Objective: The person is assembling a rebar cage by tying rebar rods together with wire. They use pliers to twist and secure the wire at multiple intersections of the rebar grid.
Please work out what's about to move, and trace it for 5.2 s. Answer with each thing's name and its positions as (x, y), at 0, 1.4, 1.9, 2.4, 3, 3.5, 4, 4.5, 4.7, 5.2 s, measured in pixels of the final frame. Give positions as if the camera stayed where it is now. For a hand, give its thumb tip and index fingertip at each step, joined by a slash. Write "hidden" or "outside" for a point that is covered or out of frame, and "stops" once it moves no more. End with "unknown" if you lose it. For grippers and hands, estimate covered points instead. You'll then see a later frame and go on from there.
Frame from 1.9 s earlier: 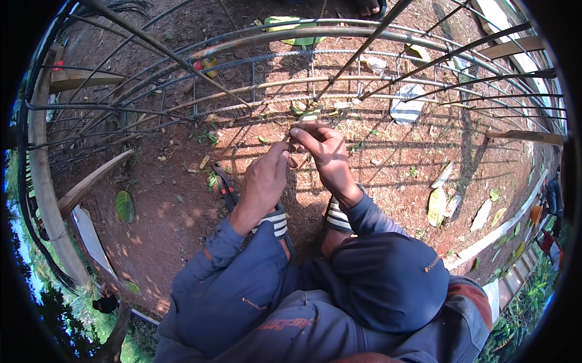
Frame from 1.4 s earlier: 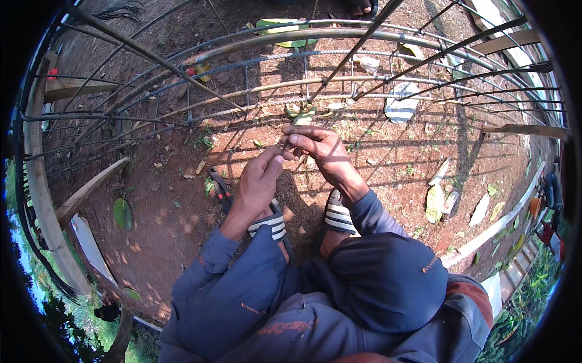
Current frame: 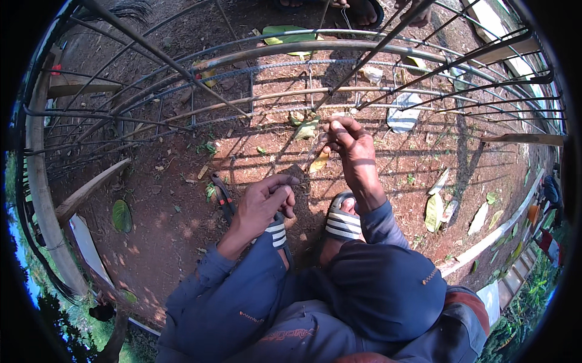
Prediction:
thin folded tie wire: (313, 159) (262, 142) (250, 104) (242, 101) (246, 101) (242, 103) (237, 104) (241, 113) (241, 114) (244, 109)
left hand: (286, 190)/(295, 182) (251, 153)/(257, 155) (249, 118)/(253, 114) (224, 114)/(224, 109) (240, 96)/(241, 96) (239, 92)/(241, 106) (240, 87)/(240, 105) (238, 122)/(245, 118) (236, 122)/(244, 119) (234, 115)/(242, 115)
right hand: (333, 125)/(329, 118) (272, 144)/(271, 119) (240, 87)/(247, 86) (253, 98)/(250, 92) (254, 118)/(240, 109) (248, 110)/(243, 107) (258, 111)/(230, 115) (252, 111)/(238, 113) (253, 116)/(242, 117) (254, 117)/(243, 108)

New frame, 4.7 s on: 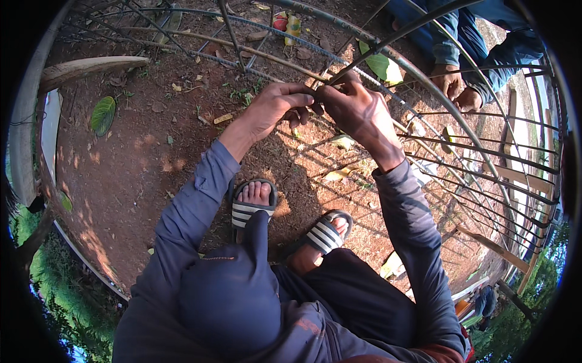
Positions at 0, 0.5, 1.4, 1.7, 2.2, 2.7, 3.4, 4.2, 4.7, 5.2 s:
black pliers with orange bands: (230, 160) (230, 160) (230, 160) (230, 160) (230, 160) (230, 159) (270, 154) (308, 147) (306, 144) (307, 141)
left hand: (312, 98)/(317, 100) (312, 90)/(318, 94) (314, 91)/(318, 93) (320, 85)/(316, 91) (339, 109)/(326, 107) (230, 165)/(217, 137) (255, 176)/(261, 155) (283, 175)/(307, 137) (281, 173)/(303, 133) (291, 170)/(308, 136)
right hand: (330, 104)/(321, 97) (329, 105)/(327, 91) (335, 94)/(341, 93) (334, 102)/(341, 103) (303, 110)/(303, 100) (299, 133)/(291, 129) (279, 156)/(273, 161) (320, 145)/(305, 149) (319, 142)/(302, 149) (317, 138)/(303, 143)

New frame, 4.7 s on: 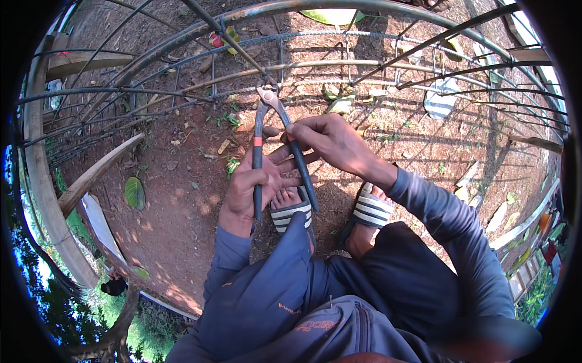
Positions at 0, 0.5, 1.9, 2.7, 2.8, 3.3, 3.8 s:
black pliers with orange bands: (276, 141) (276, 137) (275, 140) (263, 133) (265, 135) (277, 132) (289, 145)
left hand: (271, 178)/(279, 127) (280, 169)/(286, 127) (286, 171)/(315, 166) (276, 159)/(250, 161) (280, 165)/(260, 165) (293, 162)/(294, 183) (312, 181)/(312, 178)
right hand: (294, 129)/(289, 142) (290, 126)/(287, 136) (259, 105)/(261, 127) (240, 103)/(245, 117) (241, 105)/(250, 116) (256, 113)/(269, 136) (271, 153)/(287, 140)

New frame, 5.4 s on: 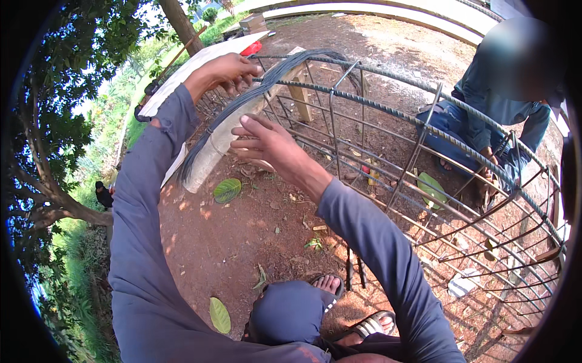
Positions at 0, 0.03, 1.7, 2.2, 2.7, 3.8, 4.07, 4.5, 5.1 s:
long thin tie wire: hidden hidden hidden (453, 113) (474, 263) (437, 261) (428, 252) (430, 246) (425, 229)
right hand: (253, 131)/(251, 133) (244, 108)/(244, 114) (323, 61)/(292, 59) (447, 139)/(425, 140) (479, 271)/(475, 257) (421, 278)/(423, 263) (415, 277)/(408, 266) (424, 269)/(408, 260) (426, 258)/(411, 248)

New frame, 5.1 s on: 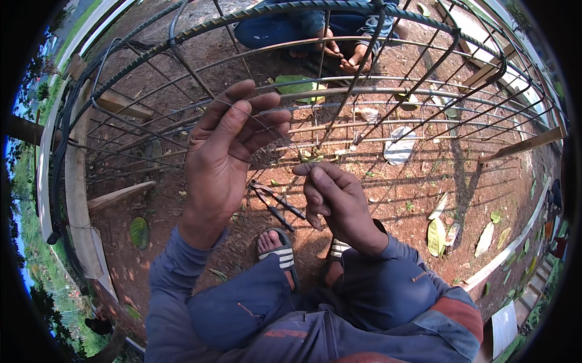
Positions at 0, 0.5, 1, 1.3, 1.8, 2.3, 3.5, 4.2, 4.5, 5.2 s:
long thin tie wire: (282, 141) (287, 135) (311, 137) (340, 129) (334, 159) (332, 166) (360, 161) (362, 162) (361, 175) (378, 167)
left hand: (238, 107)/(254, 83) (246, 97)/(264, 69) (293, 104)/(312, 93) (317, 140)/(314, 124) (325, 166)/(322, 155) (320, 169)/(321, 162) (336, 179)/(357, 176) (348, 184)/(359, 176) (345, 190)/(352, 180) (341, 198)/(347, 206)
right hand: (318, 168)/(292, 168) (321, 157)/(301, 161) (317, 160)/(299, 156) (355, 151)/(346, 133) (340, 161)/(339, 151) (338, 173)/(339, 158) (387, 138)/(381, 135) (397, 150)/(378, 145) (401, 140)/(389, 146) (431, 131)/(423, 128)

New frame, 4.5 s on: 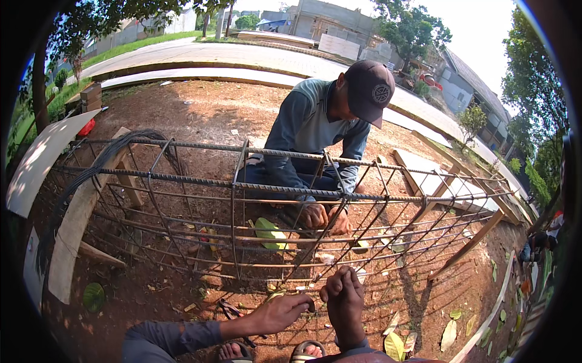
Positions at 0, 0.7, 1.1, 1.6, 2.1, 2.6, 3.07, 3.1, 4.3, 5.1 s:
long thin tie wire: (322, 295) (334, 290) (342, 296) (350, 298) (349, 301) (340, 301) (332, 280) (332, 280) (315, 282) (304, 289)
left hand: (310, 305)/(315, 301) (306, 313)/(310, 321) (305, 321)/(314, 330) (300, 324)/(306, 329) (289, 325)/(292, 329) (277, 327)/(281, 328) (260, 296)/(265, 294) (260, 297)/(266, 294) (225, 267)/(236, 261) (297, 289)/(308, 293)
right hand: (350, 271)/(342, 275) (371, 263)/(366, 262) (393, 259)/(390, 255) (413, 261)/(410, 256) (422, 262)/(419, 258) (420, 263)/(418, 257) (412, 258)/(406, 255) (413, 257)/(407, 255) (396, 266)/(390, 261) (316, 284)/(303, 282)

